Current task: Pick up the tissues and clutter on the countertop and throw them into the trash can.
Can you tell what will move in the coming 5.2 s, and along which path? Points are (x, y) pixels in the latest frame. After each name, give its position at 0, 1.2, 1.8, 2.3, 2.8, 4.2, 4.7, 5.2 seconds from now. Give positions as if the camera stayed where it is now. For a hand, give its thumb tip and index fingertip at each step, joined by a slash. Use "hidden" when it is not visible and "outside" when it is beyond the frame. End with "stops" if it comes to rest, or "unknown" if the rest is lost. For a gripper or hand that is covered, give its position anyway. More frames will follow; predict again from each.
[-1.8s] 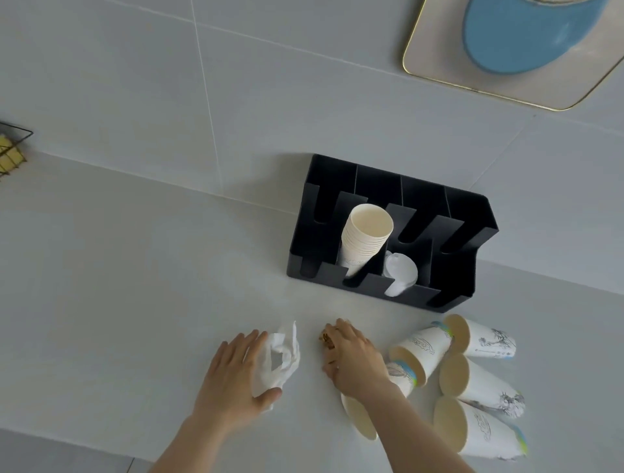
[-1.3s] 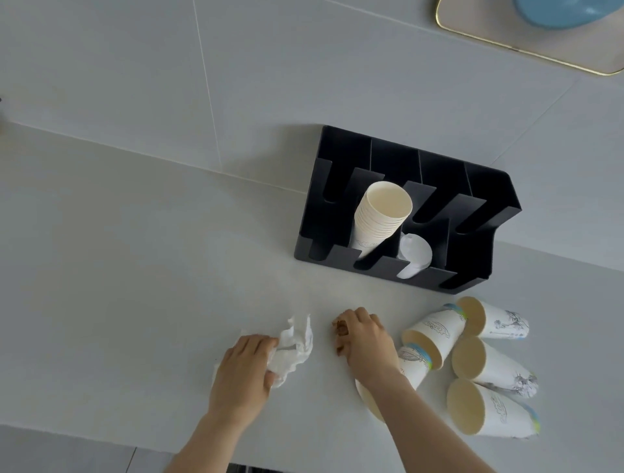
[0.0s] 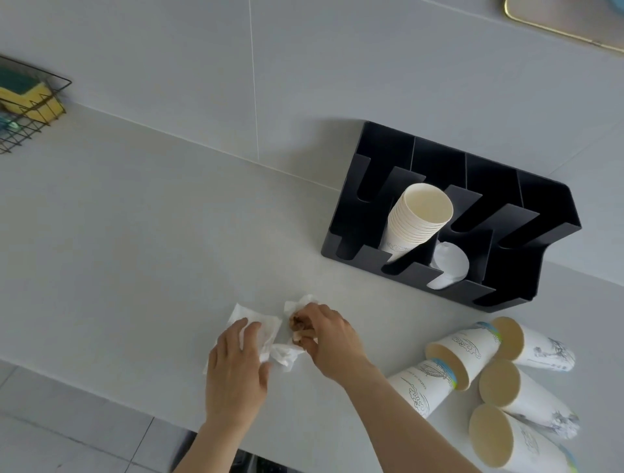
crumpled white tissue: (261, 334) (273, 394) outside outside outside outside (186, 472) (205, 451)
crumpled brown scrap: (301, 327) (297, 379) outside outside (201, 466) (189, 456) hidden hidden
left hand: (266, 375)/(258, 336) (280, 408)/(275, 380) outside outside outside outside outside/(196, 468) outside/(208, 458)
right hand: (305, 335)/(303, 317) (289, 404)/(283, 379) outside outside outside/(185, 463) outside/(219, 470) outside/(211, 454) (220, 462)/(212, 440)

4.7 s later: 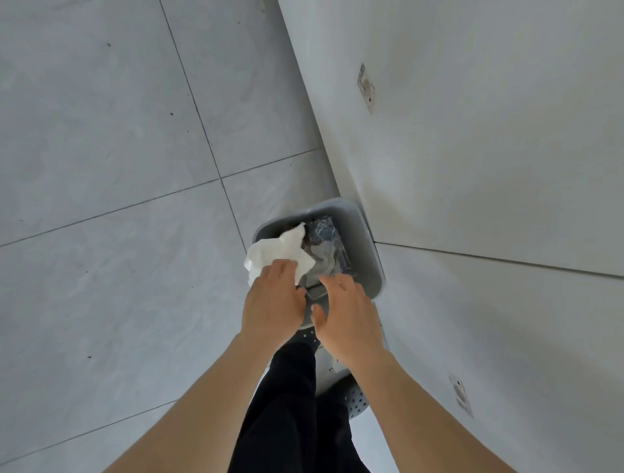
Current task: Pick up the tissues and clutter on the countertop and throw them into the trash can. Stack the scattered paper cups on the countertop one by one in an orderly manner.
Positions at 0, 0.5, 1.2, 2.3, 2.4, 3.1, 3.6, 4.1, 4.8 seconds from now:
crumpled white tissue: (278, 253) (308, 256) (308, 256) hidden hidden hidden hidden hidden hidden
left hand: (299, 286)/(293, 263) (313, 300)/(319, 272) (321, 356)/(320, 244) unknown
right hand: (315, 302)/(323, 271) (337, 297)/(346, 263) (409, 409)/(424, 318) unknown

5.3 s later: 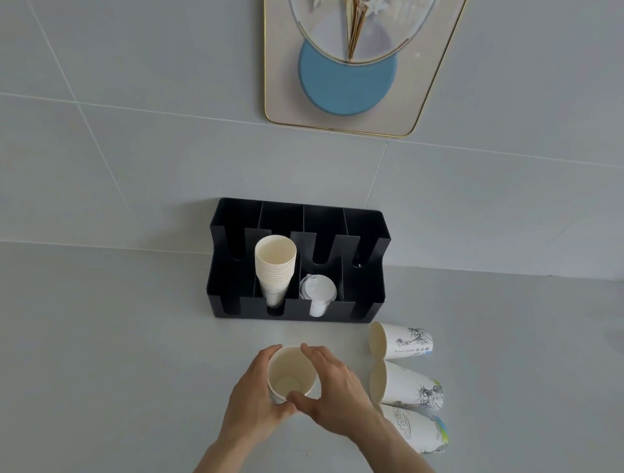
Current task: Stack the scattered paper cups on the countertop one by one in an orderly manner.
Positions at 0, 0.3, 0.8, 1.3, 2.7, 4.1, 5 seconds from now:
white paper cup with oval logo: (281, 392) (291, 389) (314, 389) (315, 391) (325, 390) (325, 386) (329, 396)
white paper cup with oval logo: (292, 374) (296, 373) (319, 374) (320, 375) (327, 375) hidden hidden
white paper cup with dark print: (407, 385) (407, 385) (407, 385) (397, 380) (357, 323) (339, 370) (344, 381)
white paper cup with oval logo: (415, 429) (415, 429) (415, 429) (415, 429) (415, 429) (407, 422) (423, 339)
left hand: (303, 406)/(284, 350) (313, 405)/(290, 347) (333, 410)/(310, 351) (335, 409)/(311, 351) (347, 402)/(319, 351) (345, 403)/(320, 349) (349, 417)/(327, 359)
right hand: (289, 392)/(302, 341) (311, 373)/(325, 337) (402, 401)/(399, 358) (391, 396)/(392, 360) (342, 351)/(354, 300) (379, 442)/(378, 374) (387, 352)/(409, 296)

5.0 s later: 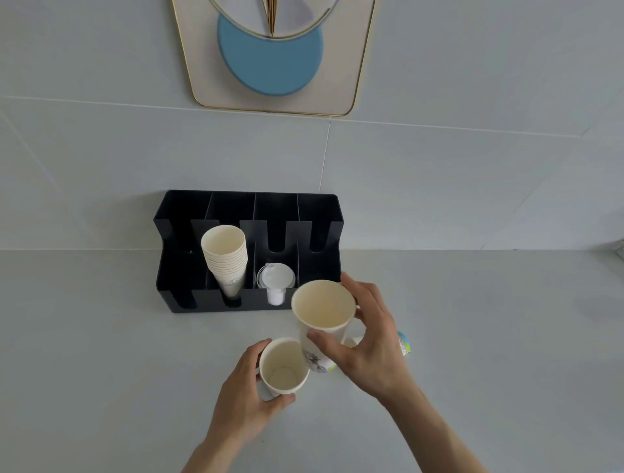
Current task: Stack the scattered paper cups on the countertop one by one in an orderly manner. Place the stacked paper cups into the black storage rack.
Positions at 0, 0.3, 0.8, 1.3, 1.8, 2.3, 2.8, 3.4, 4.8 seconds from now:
white paper cup with oval logo: (276, 382) (274, 388) (276, 391) (279, 387) (282, 387) (283, 387) (278, 393) (284, 390) (245, 272)
white paper cup with dark print: (401, 344) (401, 344) (401, 344) (401, 344) (388, 365) (372, 326) (304, 365) (306, 366) (176, 184)
white paper cup with dark print: (284, 366) (277, 380) hidden hidden hidden hidden hidden hidden hidden
white paper cup with oval logo: (323, 317) (295, 346) (286, 371) (287, 370) (288, 370) (288, 370) hidden hidden hidden
left hand: (295, 401)/(274, 345) (301, 406)/(274, 350) (297, 409)/(277, 349) (299, 407)/(276, 350) (301, 407)/(277, 350) (303, 405)/(277, 350) (304, 401)/(277, 350) (308, 410)/(274, 346) (219, 218)/(227, 230)
right hand: (311, 334)/(340, 276) (281, 371)/(307, 304) (279, 397)/(295, 336) (359, 368)/(354, 328) (381, 383)/(358, 338) (325, 335)/(355, 280) (283, 388)/(300, 326) (290, 393)/(310, 336) (279, 224)/(272, 238)

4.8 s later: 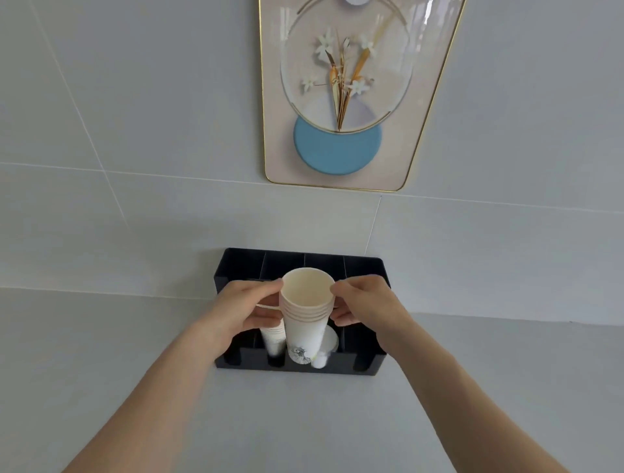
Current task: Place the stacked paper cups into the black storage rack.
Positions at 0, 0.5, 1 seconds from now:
white paper cup with oval logo: (304, 336) (272, 271) (270, 298)
white paper cup with dark print: (307, 293) (268, 227) (266, 269)
left hand: (284, 283)/(289, 294) (252, 221)/(257, 234) (254, 268)/(257, 273)
right hand: (338, 292)/(330, 305) (302, 227)/(298, 242) (296, 277)/(287, 277)

